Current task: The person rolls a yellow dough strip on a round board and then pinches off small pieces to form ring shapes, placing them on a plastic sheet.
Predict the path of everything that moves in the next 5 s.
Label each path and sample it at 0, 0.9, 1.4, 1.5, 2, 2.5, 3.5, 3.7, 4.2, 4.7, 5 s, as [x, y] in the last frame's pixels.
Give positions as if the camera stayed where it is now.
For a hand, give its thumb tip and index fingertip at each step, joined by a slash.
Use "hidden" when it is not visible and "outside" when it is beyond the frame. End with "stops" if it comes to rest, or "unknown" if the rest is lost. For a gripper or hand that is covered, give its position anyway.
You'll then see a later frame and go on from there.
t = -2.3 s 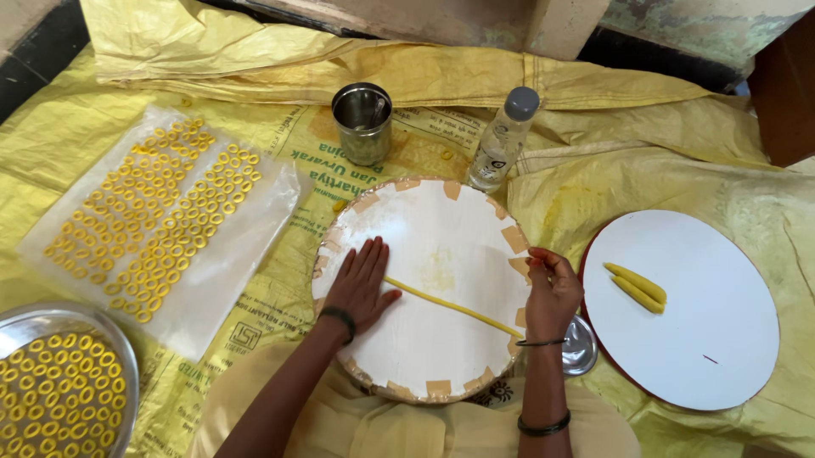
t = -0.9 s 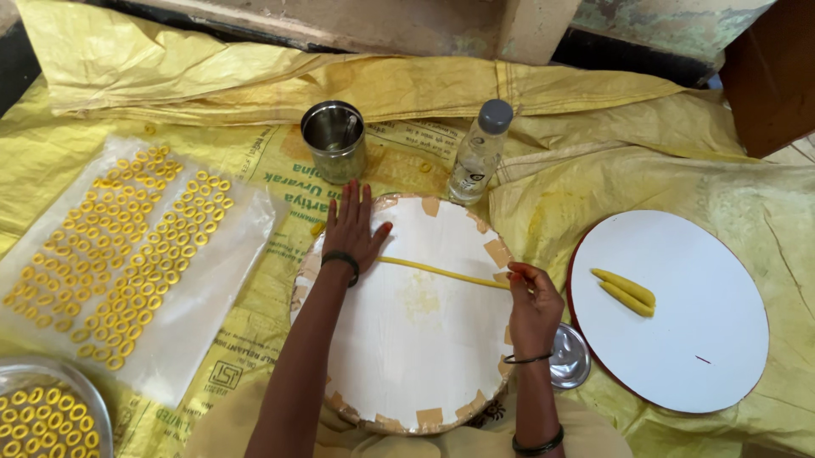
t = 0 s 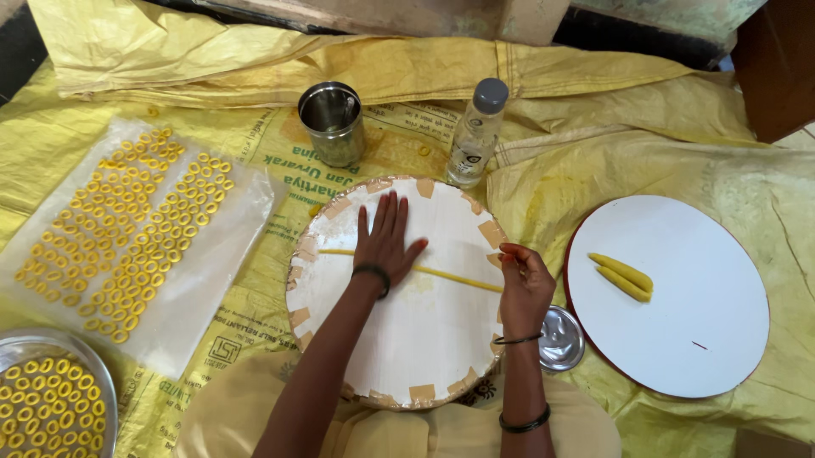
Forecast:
long thin yellow dough strip: [413, 267] [408, 293] [414, 264] [413, 280] [415, 275] [420, 274] [424, 273] [421, 298] [429, 251] [428, 296] [428, 278]
left hand: [423, 240]/[399, 197] [444, 296]/[424, 248] [456, 244]/[436, 199] [452, 273]/[433, 225] [483, 267]/[462, 220] [490, 277]/[474, 228] [516, 287]/[503, 235] [511, 332]/[495, 275] [535, 232]/[513, 184] [531, 333]/[518, 276] [553, 294]/[536, 240]
right hand: [505, 256]/[504, 248] [512, 252]/[509, 243] [514, 246]/[512, 237] [516, 249]/[514, 239] [577, 260]/[576, 252] [546, 247]/[543, 237] [544, 245]/[541, 236] [554, 253]/[551, 243] [552, 246]/[550, 236] [573, 255]/[570, 247] [581, 254]/[579, 245]

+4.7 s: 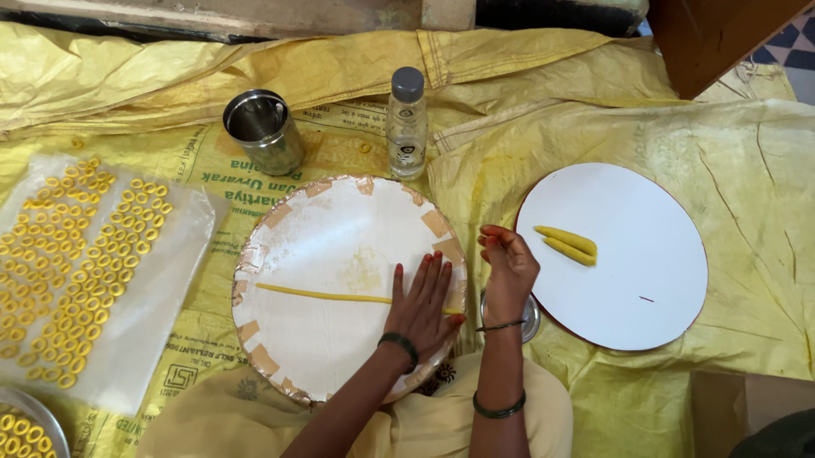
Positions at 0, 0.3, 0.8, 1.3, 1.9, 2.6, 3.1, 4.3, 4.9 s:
long thin yellow dough strip: [360, 298] [360, 279] [366, 281] [362, 268] [362, 301] [364, 255] [360, 302] [363, 276] [365, 275]
left hand: [466, 319]/[447, 264] [484, 277]/[462, 226] [486, 300]/[476, 248] [487, 257]/[462, 208] [482, 343]/[473, 285] [486, 232]/[465, 183] [485, 324]/[471, 270] [458, 283]/[438, 234] [459, 290]/[447, 241]

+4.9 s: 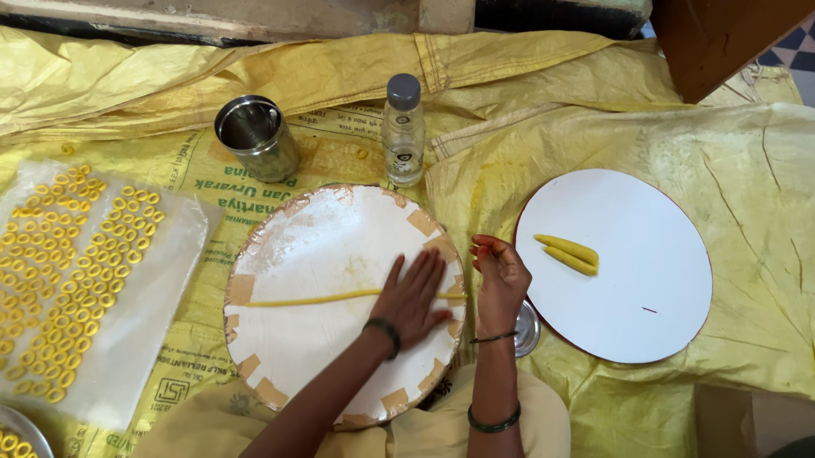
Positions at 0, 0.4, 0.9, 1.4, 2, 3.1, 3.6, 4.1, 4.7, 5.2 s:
long thin yellow dough strip: [355, 294] [356, 303] [362, 276] [362, 296] [359, 280] [354, 300] [348, 273] [349, 298] [346, 285] [334, 307]
left hand: [453, 311]/[441, 259] [481, 303]/[462, 252] [480, 272]/[470, 227] [482, 301]/[471, 249] [419, 275]/[395, 229] [384, 310]/[359, 261] [376, 257]/[351, 212] [373, 310]/[348, 260] [344, 258]/[312, 215] [345, 310]/[318, 260]
right hand: [483, 248]/[479, 239] [488, 252]/[485, 244] [483, 246]/[481, 236] [487, 251]/[485, 243] [473, 250]/[469, 241] [452, 254]/[449, 246] [443, 254]/[438, 244] [435, 250]/[431, 242] [426, 250]/[422, 245] [423, 250]/[419, 244]

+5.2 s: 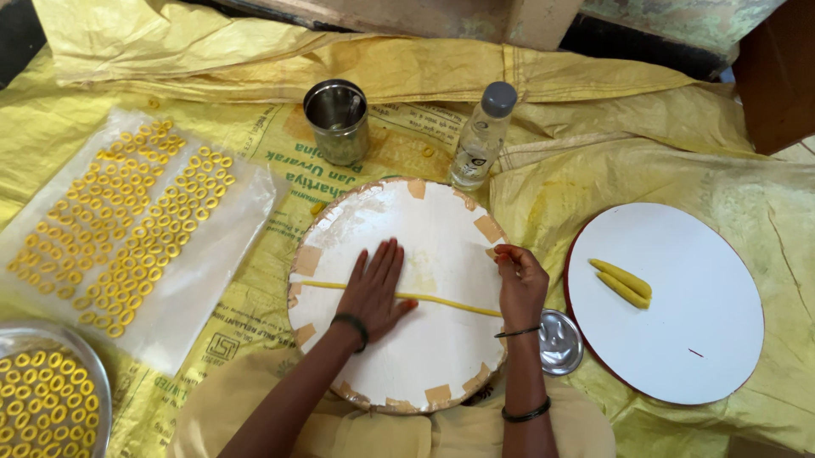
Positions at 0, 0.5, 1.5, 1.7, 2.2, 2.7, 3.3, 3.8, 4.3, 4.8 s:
long thin yellow dough strip: [406, 296] [412, 280] [409, 299] [413, 269] [412, 310] [416, 265] [416, 319] [422, 264] [416, 321] [424, 279]
left hand: [416, 301]/[396, 248] [421, 262]/[399, 215] [394, 289]/[375, 242] [400, 231]/[375, 191] [367, 311]/[351, 264] [378, 223]/[353, 183] [365, 311]/[351, 266] [376, 219]/[351, 181] [407, 318]/[383, 270] [450, 236]/[423, 192]
right hand: [502, 256]/[498, 250] [501, 256]/[497, 249] [499, 259]/[495, 253] [500, 256]/[496, 250] [501, 258]/[496, 251] [499, 258]/[495, 251] [502, 266]/[497, 259] [503, 262]/[498, 256] [512, 270]/[507, 263] [512, 264]/[507, 259]

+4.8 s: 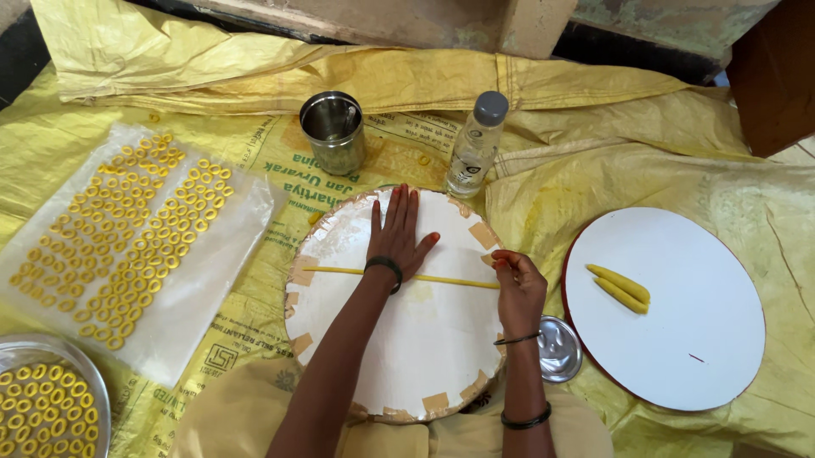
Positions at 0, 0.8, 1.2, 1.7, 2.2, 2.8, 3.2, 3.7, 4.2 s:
long thin yellow dough strip: [413, 277] [412, 282] [422, 292] [421, 289] [421, 289] [422, 272] [426, 313] [426, 275] [428, 326]
left hand: [438, 233]/[411, 190] [440, 240]/[412, 197] [474, 301]/[454, 251] [474, 292]/[450, 244] [477, 299]/[457, 249] [506, 251]/[480, 207] [511, 345]/[495, 289] [521, 260]/[495, 214] [532, 385]/[522, 324]
right hand: [500, 261]/[495, 255] [504, 264]/[499, 259] [513, 265]/[509, 257] [546, 272]/[540, 264] [554, 270]/[549, 262] [577, 274]/[573, 267] [564, 274]/[561, 266] [557, 274]/[553, 266] [563, 278]/[560, 269]

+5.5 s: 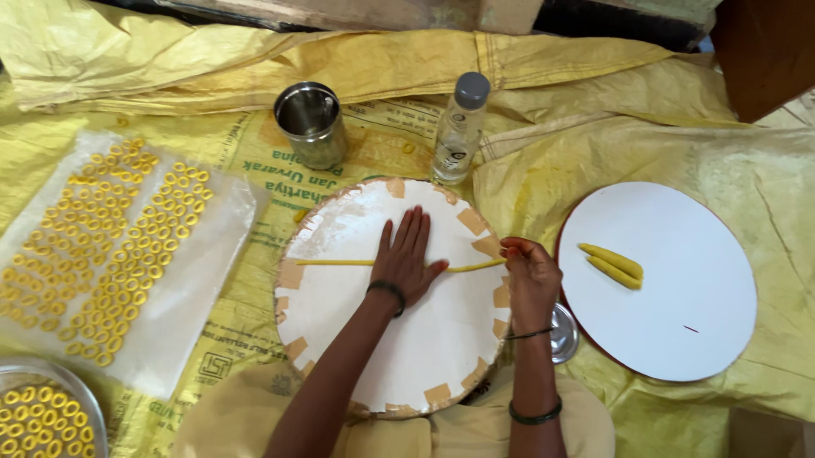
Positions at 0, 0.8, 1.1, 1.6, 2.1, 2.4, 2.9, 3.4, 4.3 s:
long thin yellow dough strip: [410, 266] [404, 287] [399, 251] [389, 303] [397, 249] [392, 289] [396, 260] [395, 300] [404, 299]
left hand: [445, 263]/[422, 214] [399, 299]/[378, 248] [390, 218]/[362, 176] [355, 327]/[335, 276] [349, 211]/[320, 173] [343, 305]/[318, 260] [351, 232]/[316, 196] [397, 336]/[367, 284] [446, 315]/[419, 266]
right hand: [511, 249]/[505, 241] [482, 256]/[478, 248] [478, 245]/[473, 240] [468, 250]/[463, 244] [464, 247]/[459, 241] [466, 250]/[461, 245] [475, 252]/[470, 245] [494, 254]/[489, 247] [515, 254]/[510, 247]

